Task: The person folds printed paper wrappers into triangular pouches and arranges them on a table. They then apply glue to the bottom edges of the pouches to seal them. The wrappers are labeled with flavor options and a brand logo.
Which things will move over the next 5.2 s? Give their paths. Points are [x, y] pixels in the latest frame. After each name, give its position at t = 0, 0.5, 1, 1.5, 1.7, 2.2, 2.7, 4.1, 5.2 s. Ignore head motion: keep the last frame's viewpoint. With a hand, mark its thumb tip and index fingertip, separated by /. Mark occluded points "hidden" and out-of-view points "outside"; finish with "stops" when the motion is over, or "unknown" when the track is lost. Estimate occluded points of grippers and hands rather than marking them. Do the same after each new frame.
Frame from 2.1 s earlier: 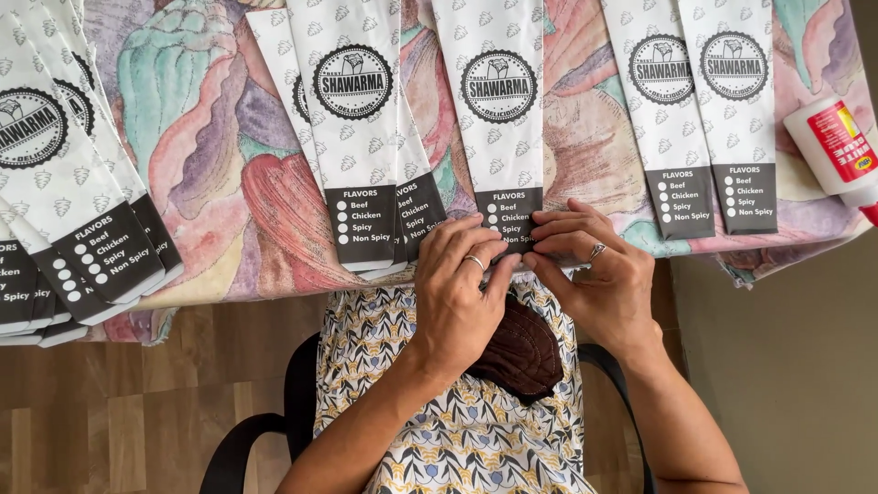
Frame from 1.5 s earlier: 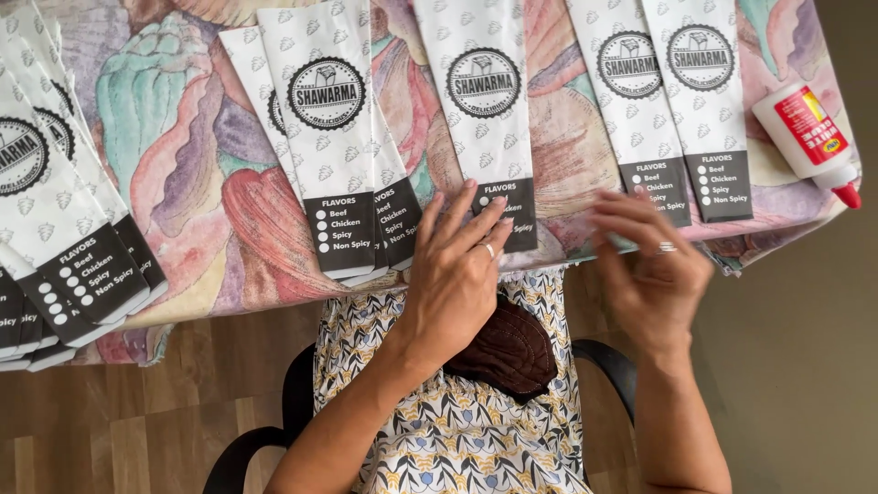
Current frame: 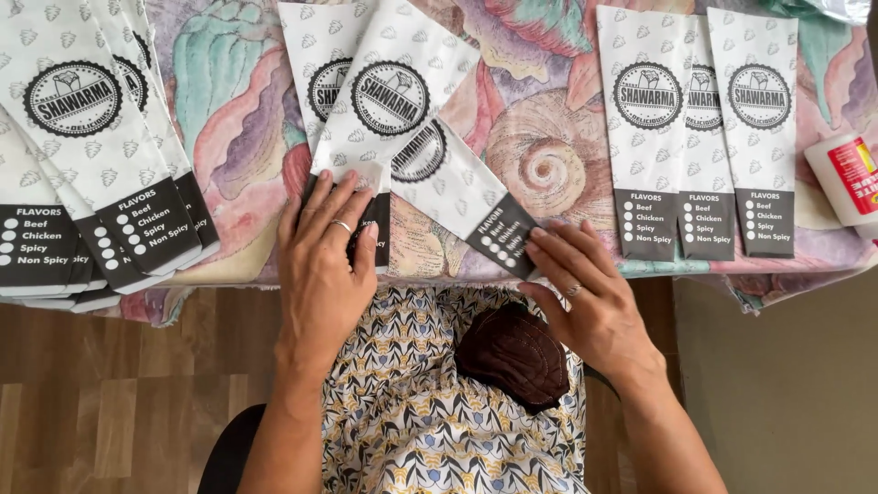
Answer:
shawarma paper wrapper: [436, 172] [452, 154] [469, 129] [497, 126] [507, 127] [513, 124] [513, 125] [578, 123] [578, 123]
shawarma paper wrapper: [321, 107] [321, 107] [321, 107] [321, 107] [321, 107] [321, 107] [321, 107] [321, 107] [481, 125]
shawarma paper wrapper: [376, 126] [301, 112] stops
left hand: [372, 226]/[368, 191] [387, 209]/[346, 169] [521, 287]/[510, 257] [510, 280]/[506, 262] [508, 279]/[507, 265] [508, 261]/[505, 259] [494, 259]/[502, 254] [504, 247]/[534, 219] [481, 276]/[481, 263]
right hand: [520, 281]/[526, 250] [504, 287]/[528, 238] [518, 281]/[516, 254] [527, 271]/[531, 259] [530, 270]/[530, 263] [529, 260]/[532, 264] [533, 253]/[539, 255] [654, 250]/[650, 238] [495, 273]/[500, 260]

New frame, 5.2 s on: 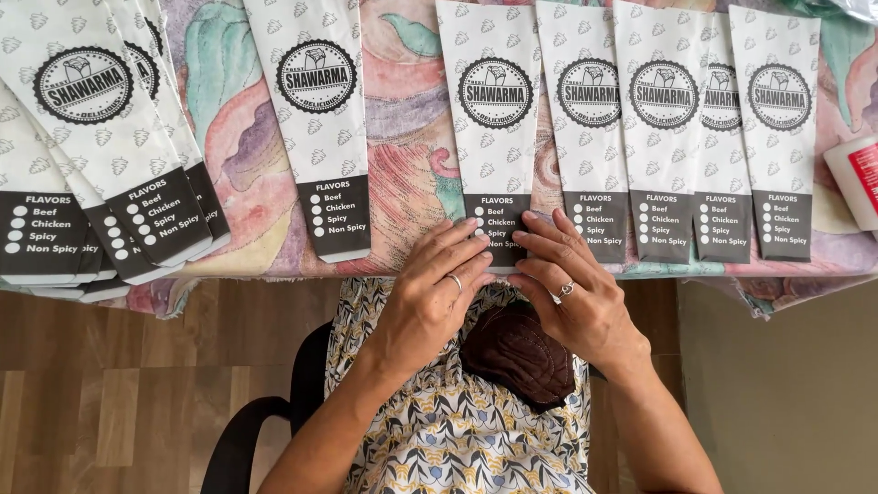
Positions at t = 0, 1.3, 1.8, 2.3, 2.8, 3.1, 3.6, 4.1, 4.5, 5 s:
shawarma paper wrapper: [495, 126] [532, 123] stops
shawarma paper wrapper: [321, 110] [321, 110] [339, 109] [478, 121] [476, 120] [475, 122] [458, 132] stops
shawarma paper wrapper: [101, 117] [101, 117] [101, 117] [101, 117] [101, 117] [101, 117] [101, 117] [375, 119] [411, 120] [411, 125]
left hand: [490, 278]/[491, 265] [531, 259]/[543, 243] [375, 247]/[386, 204] [497, 251]/[496, 227] [476, 275]/[475, 266] [476, 257]/[474, 255] [379, 223]/[390, 208] [398, 232]/[385, 185] [452, 219]/[433, 175] [424, 277]/[423, 266]
right hand: [506, 275]/[512, 263] [592, 254]/[589, 239] [546, 258]/[543, 249] [544, 258]/[541, 243] [492, 267]/[496, 260] [494, 257]/[500, 260] [504, 258]/[496, 256] [506, 261]/[490, 252] [504, 258]/[490, 246] [431, 274]/[437, 265]

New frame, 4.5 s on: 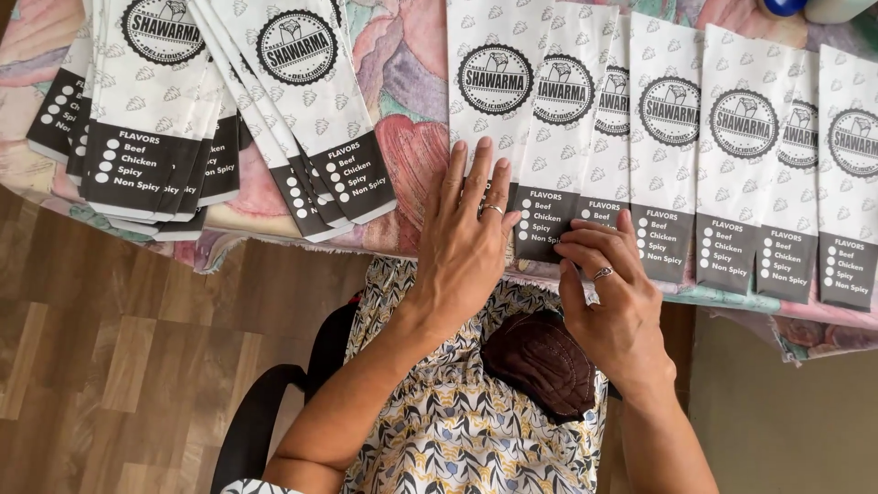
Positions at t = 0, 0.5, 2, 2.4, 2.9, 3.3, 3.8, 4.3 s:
shawarma paper wrapper: [311, 80] [311, 80] [311, 80] [411, 95] [413, 95] [415, 100] [431, 103] [427, 103]
shawarma paper wrapper: hidden hidden hidden hidden [297, 34] [310, 53] stops
left hand: [515, 214]/[504, 169] [478, 267]/[480, 256] [369, 171]/[338, 137] [383, 121]/[342, 116] [278, 86]/[213, 60] [420, 232]/[417, 204] [441, 240]/[436, 208] [423, 251]/[423, 235]
right hand: [565, 260]/[555, 245] [492, 265]/[500, 256] [502, 259]/[475, 234] [419, 260]/[407, 227] [425, 257]/[413, 227] [480, 266]/[482, 233] [488, 264]/[491, 236] [436, 259]/[440, 246]

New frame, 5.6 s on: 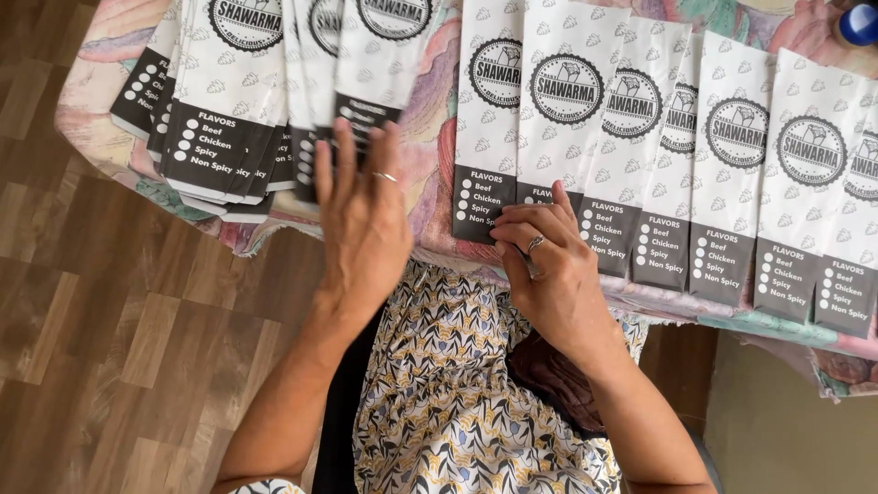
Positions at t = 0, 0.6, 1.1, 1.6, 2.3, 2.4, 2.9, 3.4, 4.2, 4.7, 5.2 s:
shawarma paper wrapper: [383, 48] [437, 71] [430, 74] [433, 78] [433, 84] [434, 85] [437, 83] [438, 86] [432, 95] stops
shawarma paper wrapper: hidden hidden [338, 42] [332, 47] [332, 47] [332, 47] [332, 47] [332, 47] [336, 57] [338, 124] [352, 87]
shawarma paper wrapper: hidden hidden hidden hidden hidden hidden hidden hidden [276, 63] [255, 50] [232, 37]
left hand: [403, 189]/[409, 133] [397, 122]/[348, 107] [314, 60]/[282, 88] [413, 228]/[412, 199] [411, 212]/[411, 211] [405, 210]/[410, 211] [394, 218]/[435, 206] [401, 217]/[435, 207] [273, 99]/[263, 87] unknown
right hand: [501, 244]/[493, 239] [470, 235]/[448, 213] [414, 240]/[422, 193] [420, 242]/[425, 209] [438, 219]/[442, 222] [441, 220]/[444, 221] [496, 232]/[491, 216] [491, 234]/[483, 212] [361, 225]/[345, 178] [374, 230]/[360, 190] [390, 217]/[369, 191]

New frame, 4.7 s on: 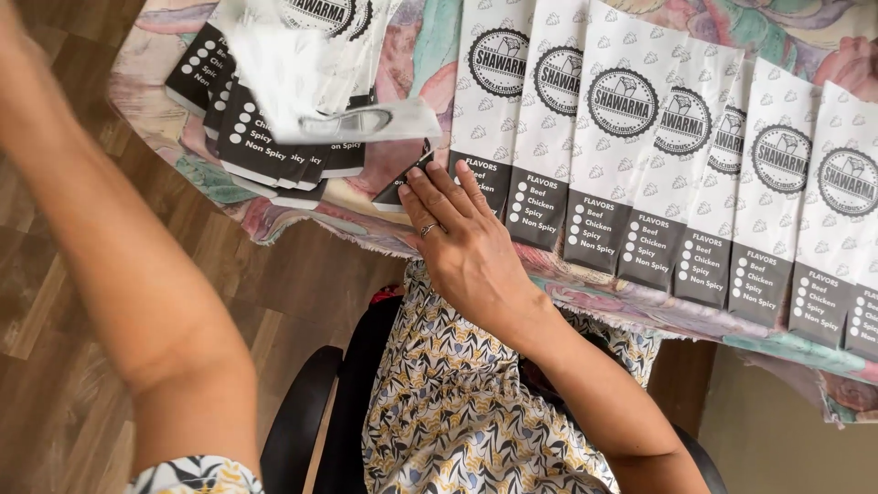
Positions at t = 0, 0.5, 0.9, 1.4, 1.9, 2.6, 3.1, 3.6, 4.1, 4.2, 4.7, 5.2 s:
shawarma paper wrapper: [391, 121] [410, 85] [423, 70] [422, 68] [424, 75] [422, 77] [421, 78] [422, 77] [420, 76] [417, 76] [425, 81] [444, 80]
shawarma paper wrapper: [309, 39] [289, 24] [272, 11] [304, 34] [313, 29] hidden hidden hidden hidden hidden [210, 33] [210, 33]
stack of shawarma paper wrappers: [281, 75] [281, 75] [281, 75] [281, 75] [308, 72] [283, 63] [302, 64] [306, 63] [234, 49] [221, 74] stops
right hand: [413, 230]/[404, 189] [429, 218]/[413, 191] [443, 230]/[407, 189] [399, 216]/[401, 175] [409, 219]/[416, 170] [407, 224]/[415, 170] [404, 222]/[413, 170] [401, 222]/[412, 170] [400, 224]/[408, 168] [398, 225]/[407, 163] [462, 232]/[471, 200] [447, 233]/[453, 207]

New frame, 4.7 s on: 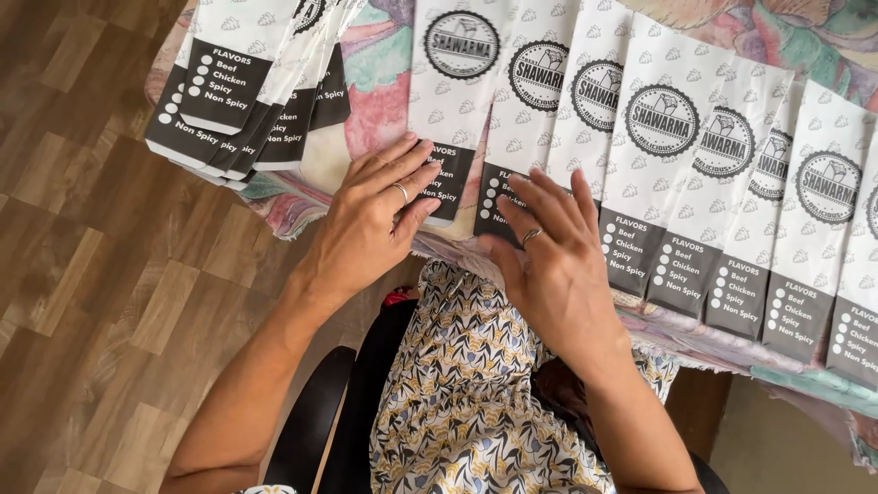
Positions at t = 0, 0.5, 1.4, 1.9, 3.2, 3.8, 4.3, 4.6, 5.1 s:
shawarma paper wrapper: [454, 80] [475, 79] stops
shawarma paper wrapper: [247, 22] [247, 22] [247, 22] [252, 29] [407, 54] [406, 61] [405, 63] [411, 65] [422, 57]
left hand: [439, 199]/[440, 163] [429, 212]/[432, 192] [433, 196]/[426, 198] [269, 96]/[238, 52] [354, 173]/[364, 154] [361, 176]/[362, 174] [359, 158]/[351, 169] [360, 167]/[353, 165] [327, 165]/[355, 155]
right hand: [483, 235]/[495, 202] [468, 235]/[476, 209] [453, 204]/[458, 207] [462, 205]/[454, 205] [442, 200]/[422, 189] [375, 192]/[386, 187] [386, 182]/[393, 188] [384, 187]/[389, 183] [413, 184]/[385, 173]

